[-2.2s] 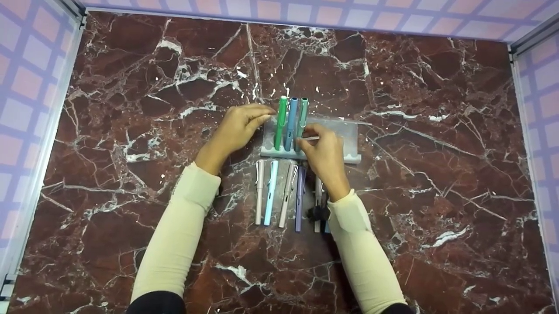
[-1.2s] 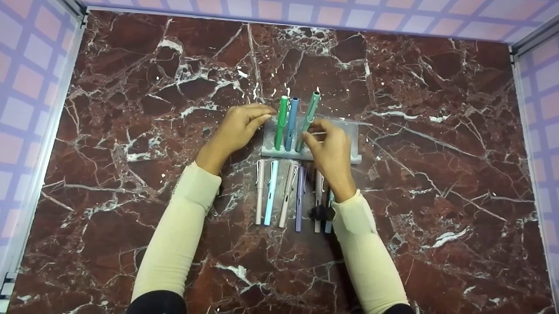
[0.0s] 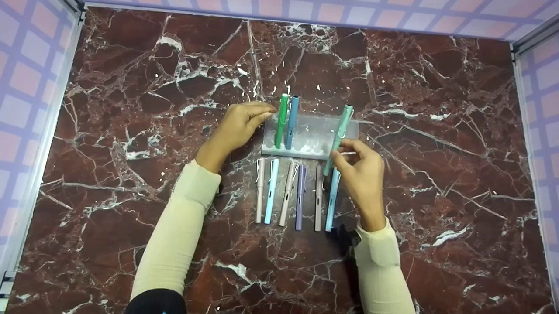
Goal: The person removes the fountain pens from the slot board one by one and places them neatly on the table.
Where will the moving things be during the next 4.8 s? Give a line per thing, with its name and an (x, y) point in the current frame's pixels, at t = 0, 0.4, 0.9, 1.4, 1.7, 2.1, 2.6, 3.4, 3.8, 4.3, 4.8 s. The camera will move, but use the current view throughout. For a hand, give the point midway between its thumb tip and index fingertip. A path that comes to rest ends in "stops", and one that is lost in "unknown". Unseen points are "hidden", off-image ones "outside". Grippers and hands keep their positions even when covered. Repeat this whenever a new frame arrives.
sage green fountain pen: (338, 140) (346, 152) (354, 167) (355, 177) (356, 183) (355, 189) (352, 199) stops
right hand: (331, 145) (339, 155) (346, 168) (348, 179) (348, 185) (348, 191) (345, 200) (342, 203) (342, 203) (343, 203) (349, 196)

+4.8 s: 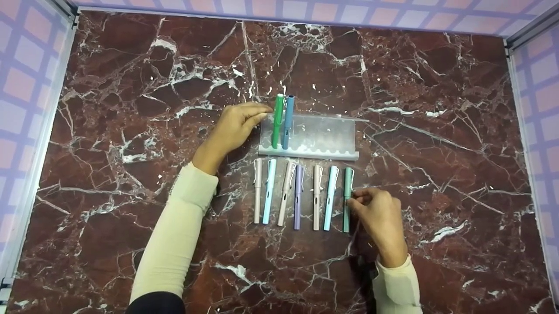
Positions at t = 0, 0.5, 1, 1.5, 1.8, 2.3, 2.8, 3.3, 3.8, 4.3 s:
dark blue fountain pen: (288, 122) (288, 122) (288, 122) (288, 122) (288, 122) (288, 122) (288, 122) (301, 120) (319, 127) (339, 148)
right hand: (347, 194) (336, 166) (302, 137) (288, 128) (284, 126) (282, 128) (283, 125) (295, 123) (313, 130) (335, 148)

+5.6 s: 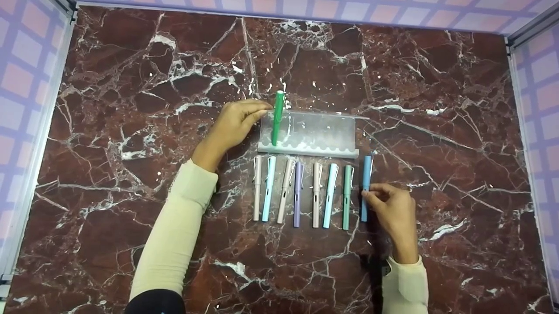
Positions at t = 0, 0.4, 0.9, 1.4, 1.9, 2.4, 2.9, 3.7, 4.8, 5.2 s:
right hand: (362, 186) (361, 191) (360, 193) (357, 196) (358, 196) (365, 183) (341, 160) (284, 130) (271, 128) (272, 125)

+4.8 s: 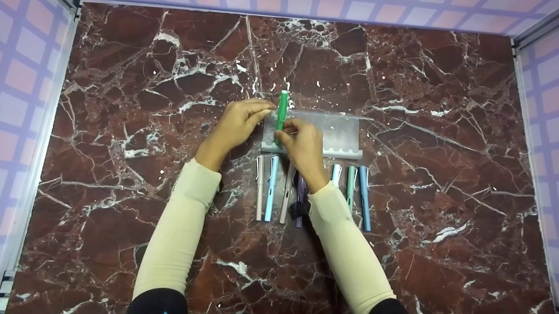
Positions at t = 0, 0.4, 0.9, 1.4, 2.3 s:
bright green fountain pen: (281, 118) (282, 116) (299, 110) (340, 124) (385, 180)
right hand: (274, 128) (276, 125) (292, 117) (333, 131) (381, 182)

